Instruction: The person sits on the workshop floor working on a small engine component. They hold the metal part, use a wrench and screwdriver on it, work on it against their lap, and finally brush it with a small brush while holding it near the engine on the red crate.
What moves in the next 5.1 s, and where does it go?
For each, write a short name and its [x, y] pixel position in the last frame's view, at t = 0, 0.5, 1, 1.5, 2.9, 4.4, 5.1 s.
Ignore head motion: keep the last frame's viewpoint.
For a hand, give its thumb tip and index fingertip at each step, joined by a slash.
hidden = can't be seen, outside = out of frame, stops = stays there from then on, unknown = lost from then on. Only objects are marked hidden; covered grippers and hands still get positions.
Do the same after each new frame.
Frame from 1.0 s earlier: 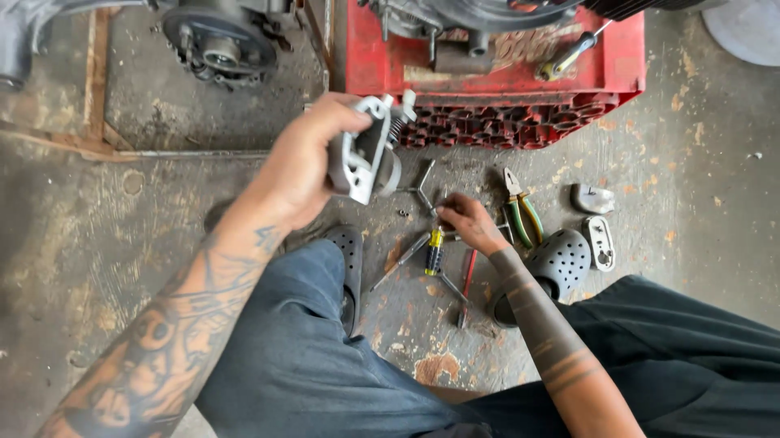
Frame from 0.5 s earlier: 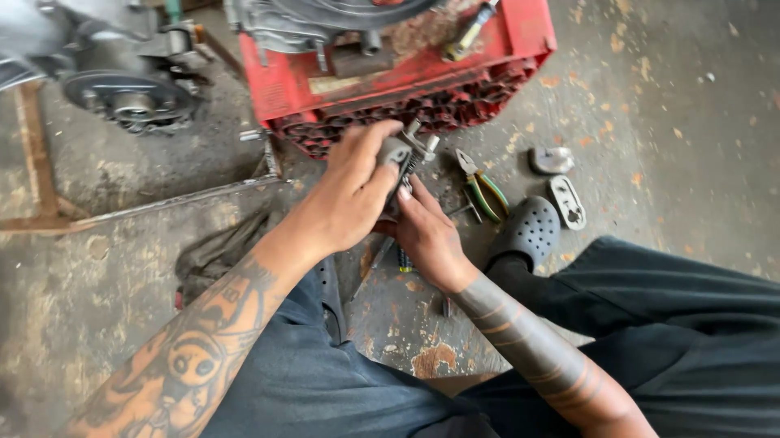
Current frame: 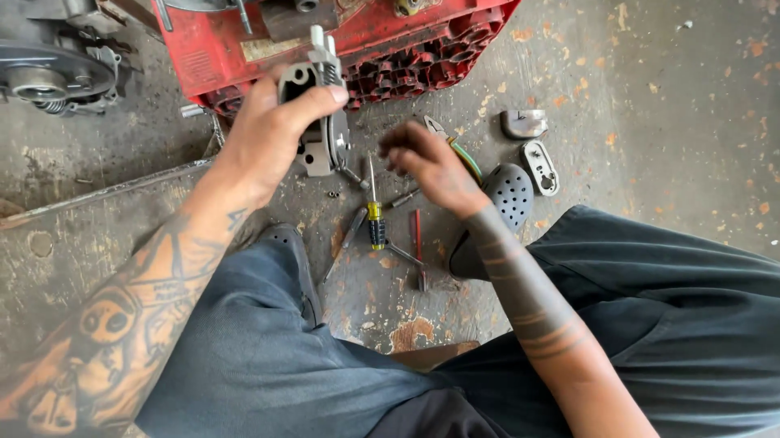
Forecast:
silver metal gear selector box: [317, 112] [293, 136] [170, 133] [80, 134] outside outside outside
small red-handled brush: [419, 248] [420, 251] [413, 157] [322, 11] outside outside outside
left hand: [335, 97]/[331, 92] [291, 121]/[311, 101] [109, 87]/[159, 52] outside/[15, 19] outside outside outside
right hand: [397, 157]/[382, 146] [419, 221]/[418, 204] [463, 149]/[448, 143] outside outside [114, 18]/outside outside

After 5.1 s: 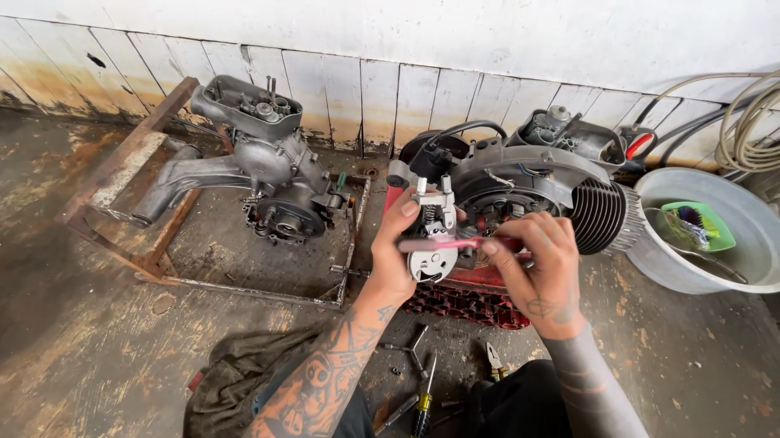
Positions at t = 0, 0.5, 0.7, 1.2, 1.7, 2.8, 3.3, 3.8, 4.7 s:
small red-handled brush: [461, 243] [495, 207] [498, 209] [509, 219] [505, 211] [513, 222] [509, 216] [495, 209] [495, 214]
left hand: [409, 207]/[441, 194] [437, 223]/[446, 203] [450, 223]/[434, 197] [468, 245]/[446, 206] [456, 231]/[435, 197] [459, 233]/[437, 197] [442, 213]/[426, 190] [426, 195]/[434, 189] [402, 191]/[422, 185]
right hand: [485, 238]/[495, 235] [522, 211]/[511, 221] [520, 216]/[513, 227] [527, 220]/[527, 227] [519, 216]/[541, 213] [531, 217]/[534, 219] [531, 212]/[538, 215] [520, 210]/[537, 214] [515, 214]/[518, 218]

